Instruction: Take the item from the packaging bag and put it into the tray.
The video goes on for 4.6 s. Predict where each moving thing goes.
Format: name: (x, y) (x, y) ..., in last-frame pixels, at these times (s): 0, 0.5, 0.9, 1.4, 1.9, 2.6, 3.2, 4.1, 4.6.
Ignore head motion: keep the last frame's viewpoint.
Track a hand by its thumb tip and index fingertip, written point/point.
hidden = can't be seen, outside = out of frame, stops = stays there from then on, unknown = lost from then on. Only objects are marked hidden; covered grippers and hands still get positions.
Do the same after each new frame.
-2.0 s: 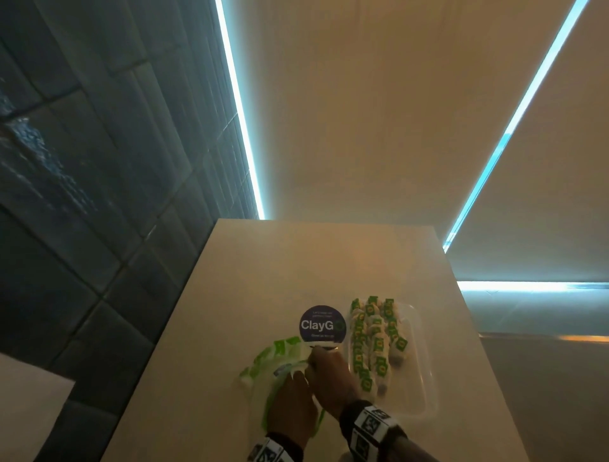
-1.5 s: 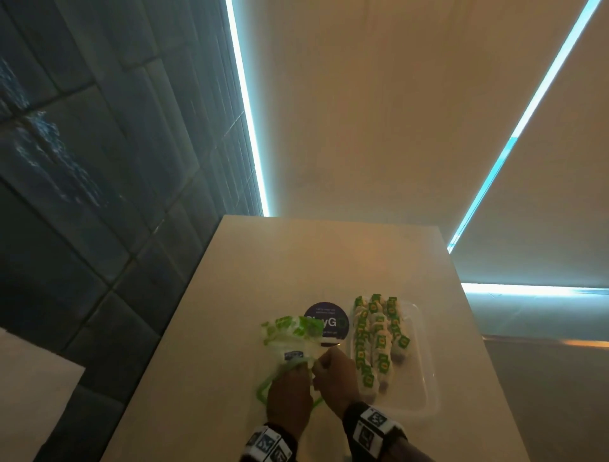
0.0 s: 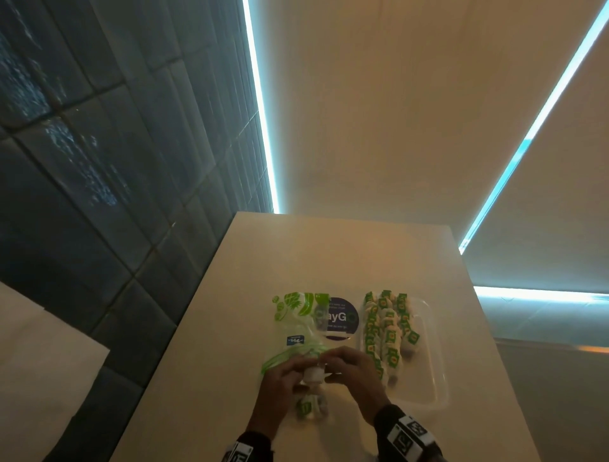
tea bag with green tag: (315, 372) (330, 370) (342, 378) (328, 393) (333, 387) (352, 378) (343, 381) (345, 377) (360, 362)
tea bag with green tag: hidden hidden (311, 379) hidden hidden (308, 377) (320, 375) (328, 361) (345, 346)
left hand: (301, 376)/(317, 365) (311, 372)/(308, 373) (309, 404)/(308, 390) (322, 390)/(327, 381) (324, 379)/(320, 366) (314, 380)/(308, 370) (318, 361)/(317, 371) (326, 355)/(329, 342) (330, 386)/(344, 382)
right hand: (328, 362)/(322, 363) (334, 361)/(333, 363) (346, 367)/(344, 368) (327, 394)/(330, 390) (333, 375)/(335, 369) (350, 365)/(350, 370) (344, 368)/(343, 369) (341, 358)/(340, 359) (357, 345)/(353, 344)

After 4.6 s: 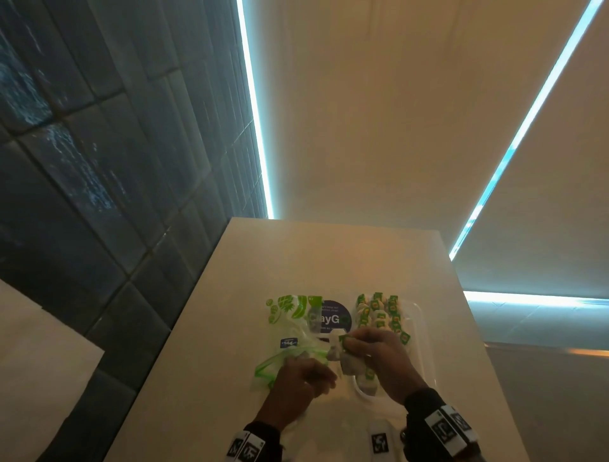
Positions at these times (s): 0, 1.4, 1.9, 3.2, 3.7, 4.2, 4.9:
tea bag with green tag: (351, 359) (357, 365) (368, 350) (391, 349) (402, 354) (400, 339) (401, 347)
tea bag with green tag: hidden hidden hidden hidden (296, 407) (296, 407) (302, 394)
left hand: (323, 384)/(336, 380) (329, 343)/(328, 337) (330, 335)/(323, 331) (331, 364)/(328, 356) (293, 403)/(268, 406) (292, 406)/(277, 413) (303, 398)/(299, 393)
right hand: (348, 343)/(345, 342) (353, 349)/(350, 348) (361, 337)/(358, 337) (394, 344)/(396, 347) (395, 349)/(400, 354) (398, 345)/(410, 338) (311, 410)/(303, 395)

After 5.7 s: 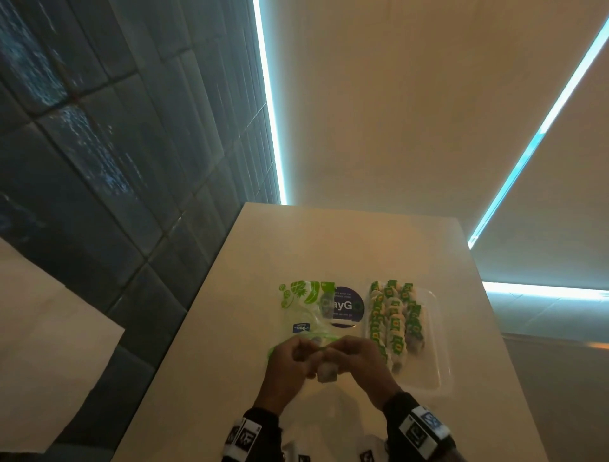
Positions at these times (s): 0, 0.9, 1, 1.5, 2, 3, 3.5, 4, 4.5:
clear zip bag with green print: (305, 318) (305, 318) (305, 318) (305, 318) (305, 318) (305, 318) (311, 317) (312, 323) (317, 321)
tea bag with green tag: (327, 369) (348, 370) (347, 372) (338, 384) (353, 361) (358, 368) (365, 369) (348, 375) (335, 361)
tea bag with green tag: hidden (291, 375) (295, 375) (319, 375) (330, 362) hidden hidden hidden hidden
left hand: (321, 357)/(317, 352) (310, 375)/(293, 373) (310, 378)/(291, 372) (326, 386)/(322, 379) (322, 355)/(322, 352) (297, 369)/(304, 338) (314, 344)/(311, 348) (314, 353)/(314, 358) (323, 351)/(320, 351)
right hand: (328, 352)/(326, 353) (347, 356)/(345, 359) (346, 358)/(344, 360) (335, 368)/(334, 369) (352, 347)/(351, 348) (357, 353)/(354, 354) (364, 354)/(363, 355) (347, 360)/(346, 360) (338, 348)/(334, 350)

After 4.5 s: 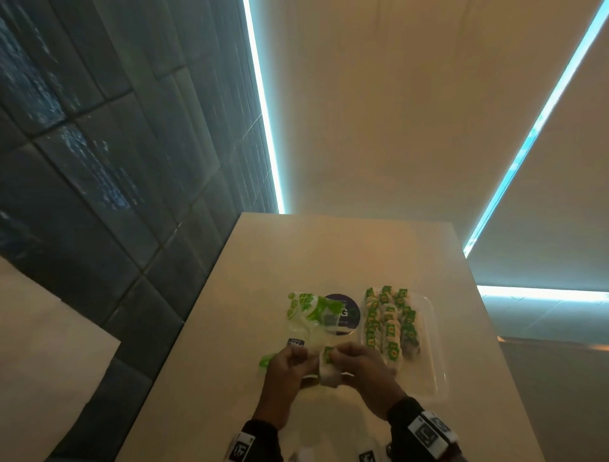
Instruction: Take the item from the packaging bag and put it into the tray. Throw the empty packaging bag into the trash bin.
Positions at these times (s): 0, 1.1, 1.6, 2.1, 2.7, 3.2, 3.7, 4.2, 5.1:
tea bag with green tag: (329, 369) (336, 373) (344, 375) (422, 347) (413, 351) stops
tea bag with green tag: hidden hidden hidden hidden hidden hidden hidden (313, 361) (336, 360)
left hand: (317, 359)/(315, 359) (335, 359)/(331, 349) (346, 361)/(337, 357) (302, 386)/(305, 373) (303, 381)/(315, 370) (315, 388)/(318, 382) (323, 365)/(323, 355) (320, 368)/(324, 365) (311, 364)/(318, 360)
right hand: (331, 355)/(328, 358) (341, 352)/(336, 353) (343, 364)/(343, 365) (422, 340)/(424, 347) (406, 348)/(415, 345) (323, 362)/(328, 334) (343, 353)/(335, 359) (337, 348)/(335, 331) (346, 353)/(340, 355)

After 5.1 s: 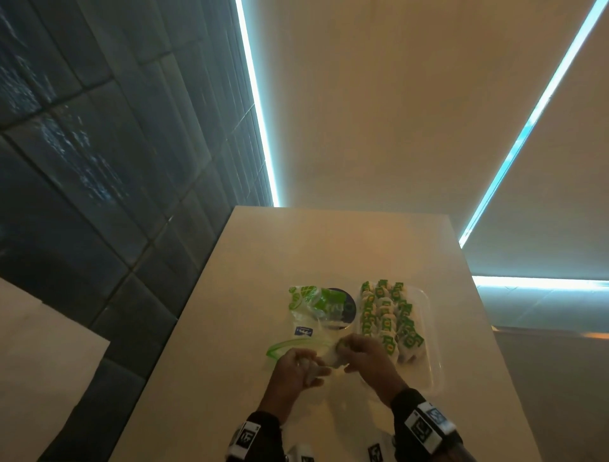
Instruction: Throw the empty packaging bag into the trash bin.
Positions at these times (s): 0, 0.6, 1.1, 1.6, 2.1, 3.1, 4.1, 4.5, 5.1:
clear zip bag with green print: (310, 324) (310, 324) (310, 324) (310, 324) (310, 326) (319, 309) (322, 345) (330, 306) (327, 332)
tea bag with green tag: (332, 356) (324, 375) (332, 363) (385, 342) (412, 349) stops
left hand: (307, 360)/(314, 357) (323, 368)/(320, 362) (329, 361)/(327, 356) (320, 355)/(316, 365) (300, 335)/(307, 354) (289, 339)/(289, 343) (282, 337)/(298, 328) (295, 345)/(314, 320) (301, 333)/(298, 323)
right hand: (342, 349)/(335, 352) (325, 367)/(334, 366) (335, 357)/(339, 353) (390, 343)/(390, 345) (408, 356)/(413, 358) (344, 324)/(339, 329) (362, 327)/(351, 329) (365, 302)/(327, 311) (326, 326)/(321, 320)

